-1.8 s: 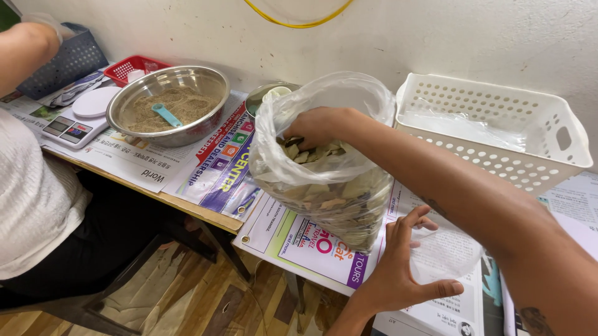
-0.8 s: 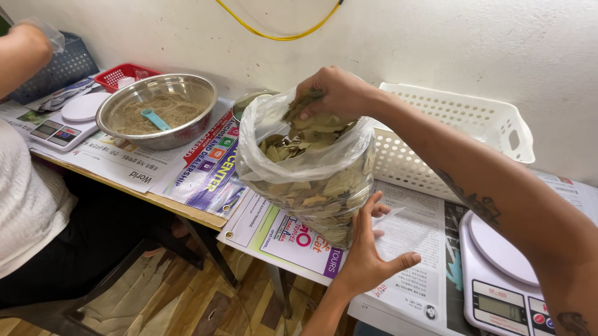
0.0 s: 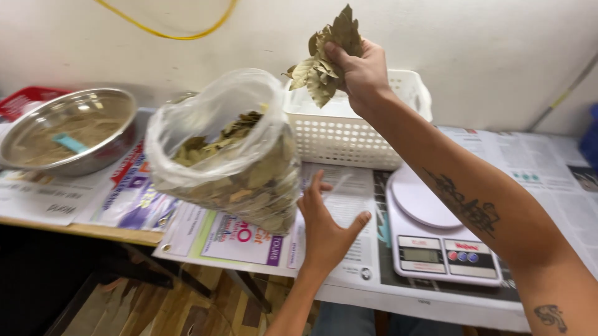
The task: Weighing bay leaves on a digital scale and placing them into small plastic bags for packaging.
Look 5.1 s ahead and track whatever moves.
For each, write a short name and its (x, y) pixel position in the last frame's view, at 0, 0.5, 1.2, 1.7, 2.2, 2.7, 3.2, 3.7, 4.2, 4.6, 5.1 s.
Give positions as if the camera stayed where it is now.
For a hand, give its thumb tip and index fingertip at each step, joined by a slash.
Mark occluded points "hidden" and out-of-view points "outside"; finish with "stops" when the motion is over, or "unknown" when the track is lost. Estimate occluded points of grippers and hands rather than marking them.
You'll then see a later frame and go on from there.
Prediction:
small clear plastic bag: (340, 198) (390, 194) (407, 181) (403, 182) (408, 186) (408, 186) (406, 188) (409, 189) (408, 194) stops
large handful of bay leaves: (329, 60) (480, 126) (473, 159) (477, 160) (468, 160) (435, 167) (437, 165) (423, 167) (416, 185) (417, 188) (410, 194)
left hand: (367, 214)/(322, 172) (413, 222)/(368, 170) (428, 208)/(383, 151) (430, 207)/(378, 153) (431, 209)/(387, 151) (430, 211)/(389, 154) (427, 211)/(388, 155) (427, 210)/(392, 156) (424, 212)/(388, 159) (425, 211)/(388, 157) (431, 213)/(392, 158)
right hand: (327, 43)/(328, 42) (490, 105)/(499, 105) (488, 150)/(490, 148) (496, 149)/(501, 145) (471, 150)/(479, 149) (430, 169)/(439, 152) (428, 163)/(434, 156) (417, 166)/(433, 153) (423, 177)/(423, 161) (429, 175)/(430, 168) (438, 182)/(425, 154)

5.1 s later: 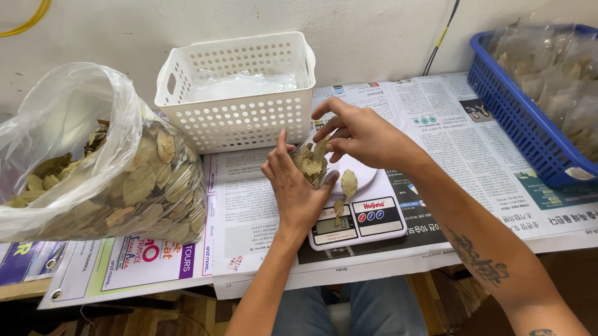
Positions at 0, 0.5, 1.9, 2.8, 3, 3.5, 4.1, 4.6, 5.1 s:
small clear plastic bag: (311, 164) (294, 166) (292, 173) (288, 174) (294, 175) (295, 180) (290, 173) (287, 175) (249, 186)
large handful of bay leaves: (311, 163) (295, 168) (289, 177) (287, 177) (292, 179) (295, 183) (288, 177) (287, 178) (247, 191)
pale green bay leaf: (349, 184) (348, 183) (306, 166) (290, 162) (300, 164) (298, 164) (295, 165) (275, 172) (254, 179)
left hand: (337, 177)/(284, 131) (321, 176)/(267, 136) (320, 176)/(264, 140) (308, 172)/(262, 141) (325, 179)/(268, 138) (329, 185)/(274, 140) (320, 179)/(258, 142) (319, 179)/(255, 143) (279, 189)/(227, 159)
right hand: (330, 145)/(313, 120) (356, 179)/(346, 166) (347, 205)/(335, 204) (347, 216)/(345, 206) (347, 203)/(346, 199) (299, 178)/(299, 171) (328, 128)/(327, 121) (294, 167)/(293, 160) (132, 119)/(126, 118)

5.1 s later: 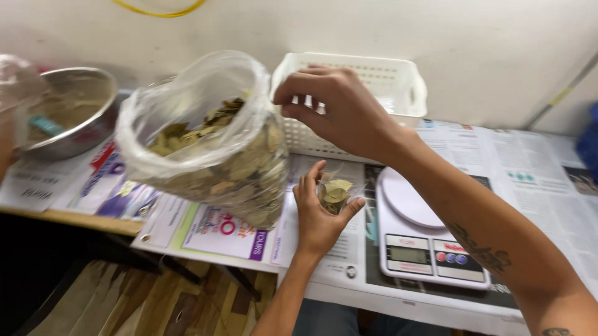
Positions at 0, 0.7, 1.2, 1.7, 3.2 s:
small clear plastic bag: (336, 192) hidden hidden (314, 205) (316, 201)
large handful of bay leaves: (334, 197) hidden hidden (314, 209) (315, 203)
small bunch of bay leaves: hidden hidden hidden (178, 121) (349, 163)
left hand: (365, 204)/(322, 162) (345, 217)/(313, 184) (343, 214)/(320, 182) (341, 214)/(302, 176) (348, 210)/(293, 166)
right hand: (281, 108)/(278, 106) (193, 137)/(182, 129) (183, 141)/(185, 141) (193, 120)/(193, 120) (361, 172)/(365, 172)

